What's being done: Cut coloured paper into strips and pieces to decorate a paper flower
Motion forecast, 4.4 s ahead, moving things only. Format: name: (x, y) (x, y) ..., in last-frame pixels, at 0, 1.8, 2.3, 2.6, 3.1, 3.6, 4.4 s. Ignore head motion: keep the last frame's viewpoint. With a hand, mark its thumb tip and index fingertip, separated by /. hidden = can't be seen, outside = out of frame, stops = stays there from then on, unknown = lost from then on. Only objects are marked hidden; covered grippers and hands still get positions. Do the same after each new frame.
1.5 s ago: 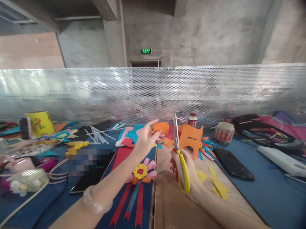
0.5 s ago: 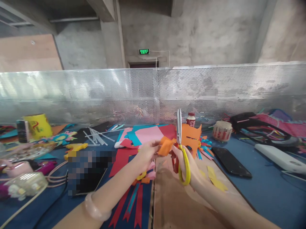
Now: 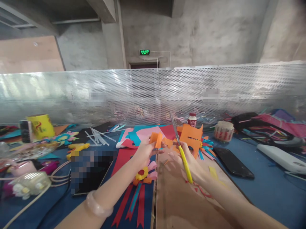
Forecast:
yellow and red handled scissors: (181, 149) (178, 142) (183, 152) (180, 152) (175, 152) (182, 148) (181, 149)
small orange paper piece: (157, 139) (153, 128) (186, 133) (164, 106) (166, 106) (179, 117) (179, 117)
left hand: (161, 141)/(161, 138) (152, 128)/(153, 128) (181, 129)/(183, 129) (159, 106)/(161, 108) (161, 107)/(159, 111) (173, 117)/(171, 120) (174, 118)/(173, 119)
right hand: (172, 153)/(177, 149) (175, 150)/(179, 149) (183, 141)/(182, 146) unknown

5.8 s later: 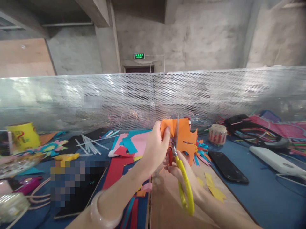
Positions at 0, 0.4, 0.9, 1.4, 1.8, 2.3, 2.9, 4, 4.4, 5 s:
left hand: (167, 128)/(165, 133) (168, 128)/(166, 132) (168, 129)/(167, 132) (168, 129)/(166, 134) (169, 129)/(166, 134) (168, 129)/(167, 134) (168, 130)/(168, 133) (169, 131)/(169, 131) (170, 131)/(170, 130) (170, 130)/(170, 129)
right hand: (168, 167)/(169, 158) (168, 166)/(168, 157) (169, 167)/(167, 159) (169, 166)/(168, 156) (169, 167)/(168, 158) (169, 166)/(168, 156) (170, 165)/(169, 159) (171, 168)/(171, 165) stops

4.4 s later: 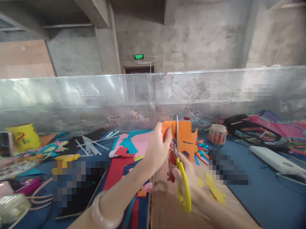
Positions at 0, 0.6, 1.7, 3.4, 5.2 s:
yellow and red handled scissors: (177, 160) (177, 160) (178, 160) (167, 148) (168, 151)
small orange paper piece: (174, 129) (173, 130) (172, 130) (136, 145) (148, 153)
left hand: (170, 131)/(170, 130) (170, 130)/(171, 129) (171, 130)/(170, 133) (137, 142)/(137, 146) (149, 148)/(150, 146)
right hand: (172, 170)/(172, 166) (171, 169)/(172, 167) (169, 167)/(175, 168) (169, 149)/(170, 146) (171, 152)/(173, 148)

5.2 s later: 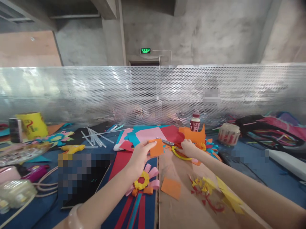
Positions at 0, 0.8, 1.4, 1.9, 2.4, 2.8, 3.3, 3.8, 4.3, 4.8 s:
yellow and red handled scissors: (174, 148) (163, 136) (200, 134) (192, 159) (189, 164) (189, 164) (194, 161) (191, 163) stops
small orange paper piece: (156, 148) (170, 158) (165, 139) (176, 132) (173, 133) (173, 132) (172, 124) (171, 124) (173, 128) (174, 129)
left hand: (157, 142)/(158, 141) (172, 151)/(176, 147) (168, 134)/(169, 135) (177, 126)/(175, 133) (175, 126)/(177, 130) (175, 124)/(176, 127) (171, 120)/(175, 121) (173, 123)/(165, 114) (176, 126)/(169, 119) (176, 127)/(170, 118)
right hand: (178, 149)/(179, 145) (169, 146)/(168, 144) (193, 144)/(194, 134) (187, 165)/(187, 164) (183, 170)/(183, 167) (183, 170)/(184, 168) (189, 166)/(190, 164) (185, 170)/(186, 169) (186, 168)/(189, 167) (184, 170)/(188, 170)

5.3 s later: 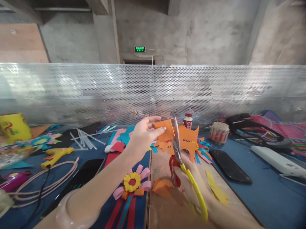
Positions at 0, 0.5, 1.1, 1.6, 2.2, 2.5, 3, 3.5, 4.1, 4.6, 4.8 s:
yellow and red handled scissors: (181, 164) (181, 164) (181, 164) (181, 164) (181, 165) (183, 164) (176, 143) (166, 151) stops
small orange paper piece: (164, 130) (165, 130) (164, 130) (164, 131) (165, 131) (164, 131) (145, 144) (144, 153) (158, 171) (165, 176) (166, 176)
left hand: (166, 128)/(161, 119) (167, 128)/(162, 119) (168, 128)/(162, 119) (167, 128)/(162, 119) (168, 128)/(163, 120) (168, 128)/(162, 120) (146, 142)/(146, 139) (145, 149)/(147, 146) (158, 166)/(157, 160) (164, 170)/(166, 177) (163, 171)/(164, 185)
right hand: (174, 168)/(176, 170) (174, 170)/(176, 171) (173, 167)/(177, 171) (172, 166)/(176, 171) (173, 163)/(177, 173) (174, 160)/(177, 169) (173, 146)/(179, 145) (170, 149)/(169, 150) (168, 165)/(166, 163) (171, 174)/(166, 169) (172, 172)/(168, 169)

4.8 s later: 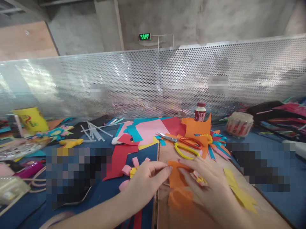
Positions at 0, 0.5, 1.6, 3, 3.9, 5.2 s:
small orange paper piece: (176, 174) (172, 174) (176, 177) (177, 180) (174, 173) (176, 169)
left hand: (172, 167)/(174, 183) (171, 163)/(176, 176) (177, 181)/(169, 198) (178, 185)/(180, 187) (175, 176)/(177, 169) (175, 172)/(175, 178)
right hand: (183, 169)/(179, 166) (182, 181)/(175, 176) (177, 172)/(174, 180) (177, 173)/(175, 178) (176, 174)/(174, 170) (176, 171)/(174, 177)

